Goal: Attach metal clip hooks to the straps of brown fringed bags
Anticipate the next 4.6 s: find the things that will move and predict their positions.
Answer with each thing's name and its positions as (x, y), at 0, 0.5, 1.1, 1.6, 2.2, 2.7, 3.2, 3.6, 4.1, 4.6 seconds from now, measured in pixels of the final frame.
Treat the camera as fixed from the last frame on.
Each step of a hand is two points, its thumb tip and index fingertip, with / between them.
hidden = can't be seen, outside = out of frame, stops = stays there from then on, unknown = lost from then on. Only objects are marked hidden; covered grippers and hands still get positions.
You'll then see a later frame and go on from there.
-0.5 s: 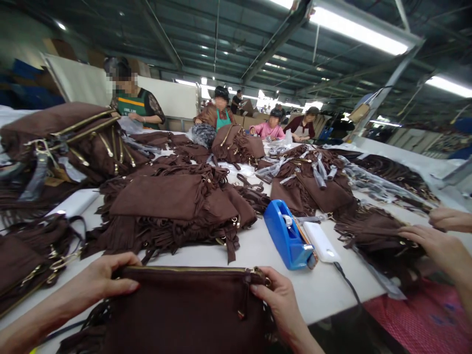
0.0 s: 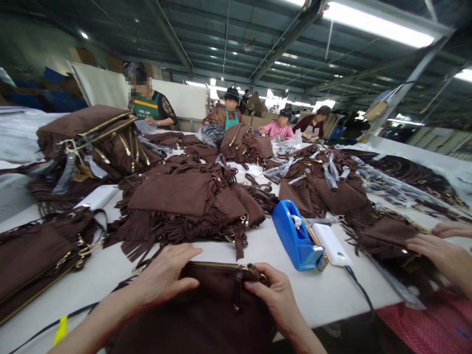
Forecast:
brown fringed bag with gold zipper: (199, 310) (196, 308) (154, 285) (166, 274) (140, 301) (140, 301) (140, 301) (140, 301) (140, 301) (135, 318)
brown wrist strap with gold clip hook: (239, 243) (239, 243) (239, 243) (235, 244) (235, 271) (235, 302) (250, 313) (236, 332) (233, 331) (245, 311)
left hand: (193, 278)/(200, 253) (226, 281)/(227, 283) (186, 258)/(184, 258) (181, 266)/(187, 263) (221, 273)/(221, 284) (235, 281)/(234, 291) (241, 303)/(244, 310) (235, 296)/(234, 309) (227, 301)/(231, 314) (209, 274)/(206, 259)
right hand: (246, 284)/(245, 276) (256, 266)/(252, 268) (246, 252)/(244, 252) (232, 258)/(235, 256) unknown

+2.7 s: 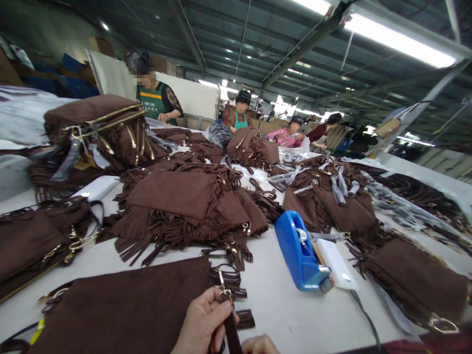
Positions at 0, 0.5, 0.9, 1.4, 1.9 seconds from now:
brown fringed bag with gold zipper: (129, 310) (129, 310) (129, 310) (129, 310) (118, 333)
brown wrist strap with gold clip hook: (230, 323) (247, 339) outside outside (240, 330)
left hand: (233, 297)/(230, 308) (238, 325)/(240, 332) (232, 316)/(228, 330) (222, 319)/(225, 335) (204, 283)/(202, 266)

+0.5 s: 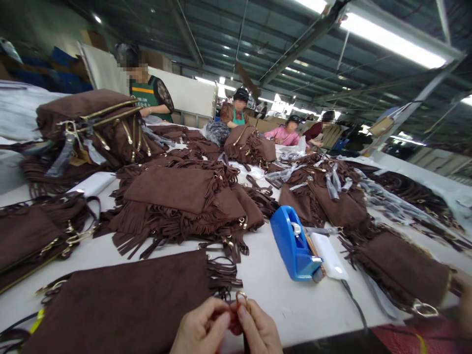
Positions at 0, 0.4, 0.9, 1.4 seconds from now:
brown fringed bag with gold zipper: (129, 305) (129, 305) (129, 305) (121, 318)
brown wrist strap with gold clip hook: (243, 323) (226, 341) (223, 338) (237, 317)
left hand: (235, 310)/(237, 318) (229, 302)/(226, 316) (220, 306)/(222, 321) (202, 275)/(200, 259)
right hand: (240, 306)/(229, 318) (225, 333)/(216, 318) (226, 327)/(219, 315) (237, 311)/(227, 308)

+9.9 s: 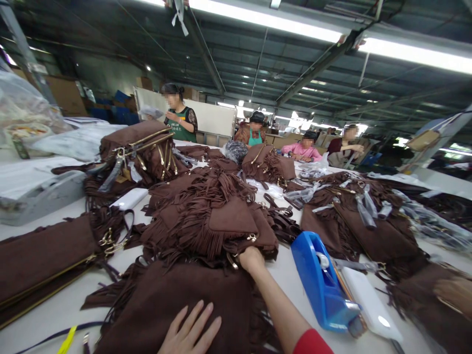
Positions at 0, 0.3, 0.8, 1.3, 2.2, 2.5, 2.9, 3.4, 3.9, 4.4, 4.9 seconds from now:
brown wrist strap with gold clip hook: hidden (266, 272) (295, 317) outside outside outside outside outside outside (253, 345) (247, 350)
left hand: (204, 339)/(220, 321) (204, 345)/(220, 321) outside/(219, 323) (247, 316)/(248, 316) outside outside outside outside outside/(254, 347) (245, 339)/outside (242, 338)/outside
right hand: (237, 252)/(241, 254) (251, 260)/(254, 264) (280, 311)/(280, 306) outside outside outside outside outside outside (261, 345)/(252, 342) (255, 350)/(248, 340)

